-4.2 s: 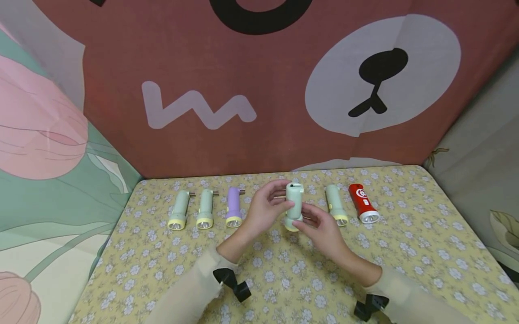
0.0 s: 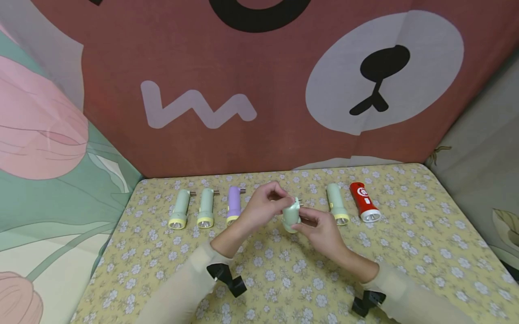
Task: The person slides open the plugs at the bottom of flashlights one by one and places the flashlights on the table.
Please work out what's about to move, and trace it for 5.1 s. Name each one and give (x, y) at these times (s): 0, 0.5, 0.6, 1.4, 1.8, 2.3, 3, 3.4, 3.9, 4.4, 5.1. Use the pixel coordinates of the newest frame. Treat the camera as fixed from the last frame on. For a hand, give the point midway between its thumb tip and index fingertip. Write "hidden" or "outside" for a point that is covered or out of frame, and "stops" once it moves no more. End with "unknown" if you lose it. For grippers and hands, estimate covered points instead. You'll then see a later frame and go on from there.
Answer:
mint green flashlight with yellow rim: (291, 214) (290, 213) (290, 213) (291, 213) (293, 207) (293, 204) (292, 204) (291, 202) (289, 197) stops
left hand: (293, 201) (293, 199) (293, 199) (294, 198) (295, 197) (296, 193) (294, 190) (292, 187) (288, 180) stops
right hand: (293, 218) (292, 215) (292, 215) (293, 213) (294, 212) stops

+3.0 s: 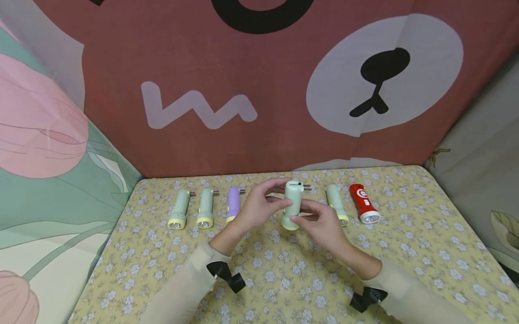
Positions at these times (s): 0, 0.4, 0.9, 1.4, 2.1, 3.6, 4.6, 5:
mint green flashlight with yellow rim: (292, 204) (290, 202) (289, 198) (287, 196) (288, 195) (276, 196) (268, 199) (268, 202)
left hand: (294, 190) (292, 187) (287, 181) (283, 178) (284, 180) (273, 184) (263, 188) (264, 190)
right hand: (292, 210) (292, 208) (295, 208) (293, 211) (295, 211) (282, 207) (273, 209) (273, 210)

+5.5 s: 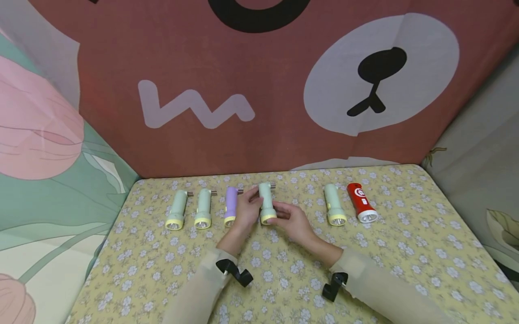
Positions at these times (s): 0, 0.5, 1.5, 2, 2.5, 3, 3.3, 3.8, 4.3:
left hand: (262, 192) (262, 194) (262, 194) (262, 193) (261, 193) (261, 190) (265, 188) (276, 193) (292, 192)
right hand: (271, 211) (270, 212) (270, 213) (270, 212) (270, 212) (275, 211) (276, 215) (290, 218) (315, 212)

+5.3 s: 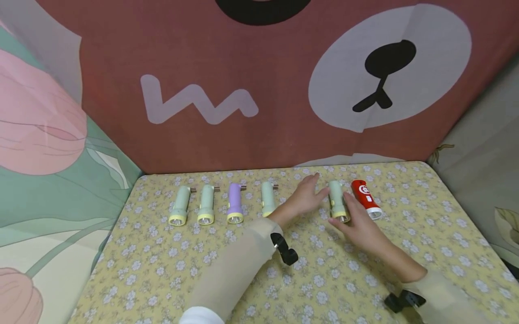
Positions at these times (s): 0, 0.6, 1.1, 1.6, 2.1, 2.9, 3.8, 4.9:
mint green flashlight with yellow rim: (337, 200) (337, 199) (337, 198) (337, 198) (337, 197) (336, 193) (328, 194) (318, 195)
left hand: (326, 180) (333, 182) (337, 186) (336, 186) (336, 185) (335, 180) (325, 177) (312, 177)
right hand: (339, 205) (340, 204) (341, 204) (340, 204) (340, 204) (338, 201) (330, 204) (320, 205)

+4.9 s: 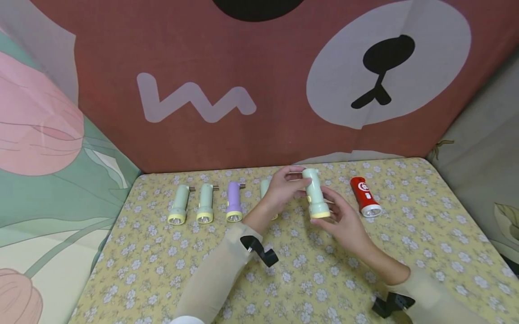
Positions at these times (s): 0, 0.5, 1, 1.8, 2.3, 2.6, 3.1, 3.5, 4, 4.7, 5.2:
mint green flashlight with yellow rim: (315, 193) (315, 196) (315, 199) (311, 203) (310, 205) (310, 206) (309, 208) stops
left hand: (311, 175) (313, 177) (313, 182) (310, 191) (309, 191) (308, 187) (310, 189) (309, 190) (311, 192) (311, 196) (312, 196)
right hand: (319, 203) (320, 199) (318, 201) (314, 206) (312, 207) (312, 207) (310, 211) stops

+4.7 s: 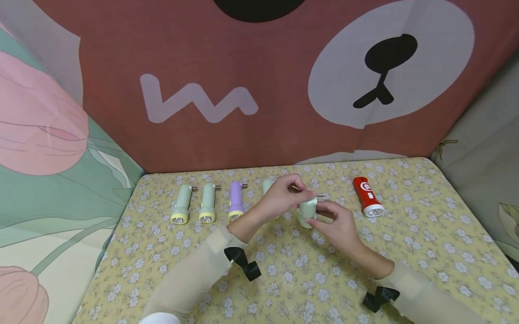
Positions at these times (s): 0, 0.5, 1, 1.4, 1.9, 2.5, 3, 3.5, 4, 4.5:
mint green flashlight with yellow rim: (308, 210) (309, 209) (310, 208) (311, 206) (313, 203) (312, 204) (310, 202) (307, 193) (307, 190) (310, 186)
left hand: (313, 196) (314, 196) (316, 192) (316, 191) (317, 192) (315, 191) (311, 185) (304, 173) (301, 172) (305, 175)
right hand: (310, 214) (311, 214) (313, 212) (313, 208) (315, 207) (315, 208) (314, 204) (314, 205) (314, 204) (317, 200)

